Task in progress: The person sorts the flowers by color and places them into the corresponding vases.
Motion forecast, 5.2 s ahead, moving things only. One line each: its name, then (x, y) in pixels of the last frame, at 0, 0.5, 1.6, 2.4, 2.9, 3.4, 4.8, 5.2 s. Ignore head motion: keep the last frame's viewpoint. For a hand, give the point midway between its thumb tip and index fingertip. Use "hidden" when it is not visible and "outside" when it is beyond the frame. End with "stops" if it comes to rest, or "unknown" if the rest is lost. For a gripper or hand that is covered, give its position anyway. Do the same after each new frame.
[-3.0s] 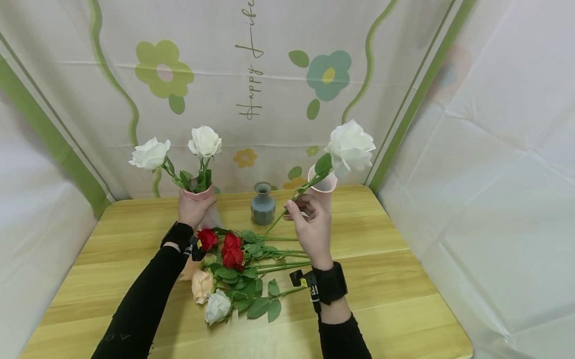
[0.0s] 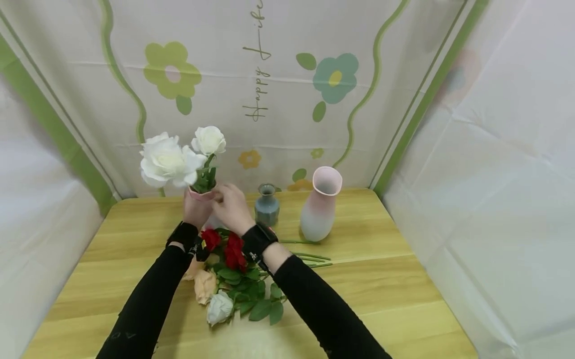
white rose: (220, 308) (220, 308) (220, 308) (220, 308) (221, 309) (222, 309) (228, 250) (228, 223)
right hand: (208, 198) (239, 229) (276, 280) (293, 298) (293, 294) (294, 286) (292, 255) (285, 251)

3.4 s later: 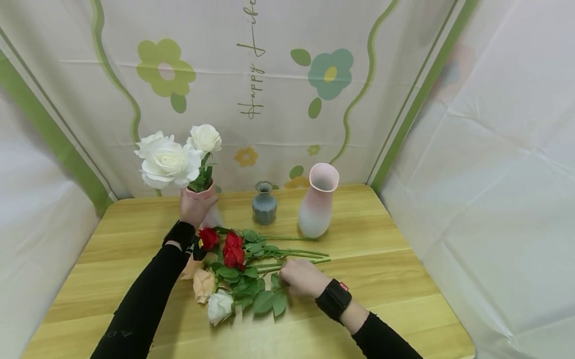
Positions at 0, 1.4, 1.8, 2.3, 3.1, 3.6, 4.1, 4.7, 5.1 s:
white rose: (220, 307) (225, 248) (225, 221) (256, 176) (277, 142) hidden hidden (278, 91) (276, 91)
right hand: (292, 283) (290, 252) (283, 248) (274, 238) (265, 219) unknown

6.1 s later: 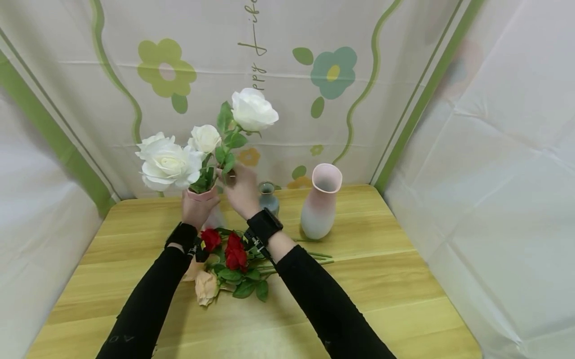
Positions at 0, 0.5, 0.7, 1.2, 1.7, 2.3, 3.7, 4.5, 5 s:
white rose: (253, 111) (214, 103) (209, 105) (202, 125) (221, 146) (216, 143) stops
left hand: (211, 185) (212, 182) (212, 182) (212, 185) (209, 188) (211, 186) (210, 184) (212, 192) (218, 223)
right hand: (214, 167) (206, 165) (206, 167) (206, 180) (205, 188) (212, 189) (270, 247) (288, 250) (289, 248)

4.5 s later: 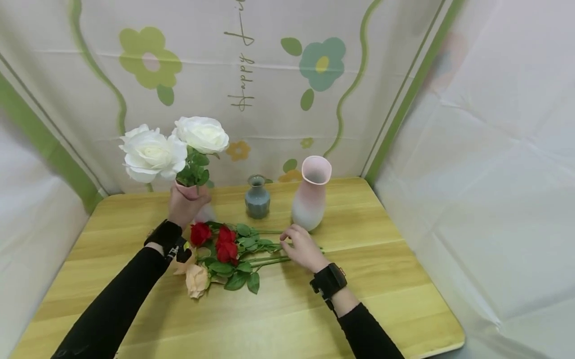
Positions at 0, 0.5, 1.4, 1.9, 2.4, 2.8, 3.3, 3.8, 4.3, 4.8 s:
red rose: (227, 252) (227, 252) (227, 252) (227, 252) (227, 252) (233, 258) (232, 258) (244, 259) (254, 267) (251, 246)
left hand: (201, 186) (208, 217) (246, 193) (258, 190) unknown
right hand: (279, 243) (279, 241) (271, 247) (270, 248) (269, 247) (270, 248) (274, 250) (295, 245) (291, 236) (296, 228)

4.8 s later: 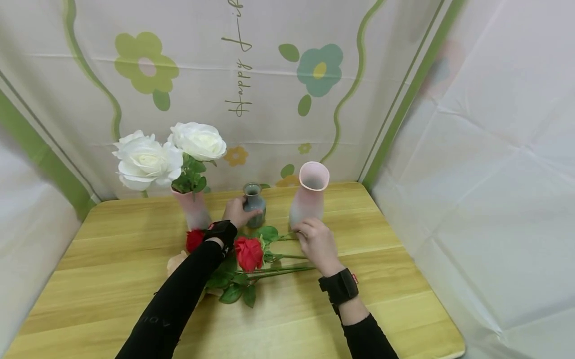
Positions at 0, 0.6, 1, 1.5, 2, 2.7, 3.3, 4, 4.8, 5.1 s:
red rose: (249, 254) (252, 238) (260, 218) (276, 199) (297, 179) (334, 169) (333, 169) (297, 162) (240, 169) (234, 172)
right hand: (294, 234) (296, 227) (294, 223) (292, 219) (296, 212) (302, 197) (297, 179) (285, 172) (252, 179) (249, 185)

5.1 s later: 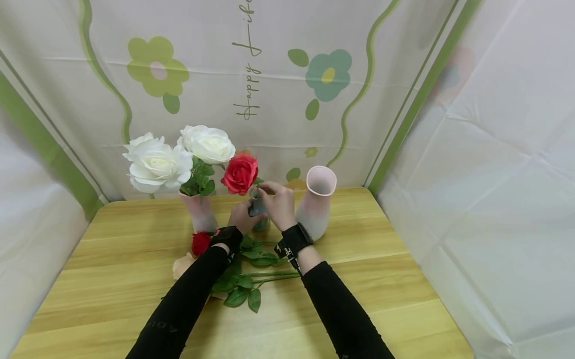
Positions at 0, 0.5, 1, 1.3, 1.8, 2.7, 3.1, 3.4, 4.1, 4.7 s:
red rose: (241, 175) (244, 193) stops
right hand: (257, 188) (272, 205) (286, 228) (279, 240) (273, 249) (271, 259) (271, 260) (272, 257) (291, 253) (298, 257)

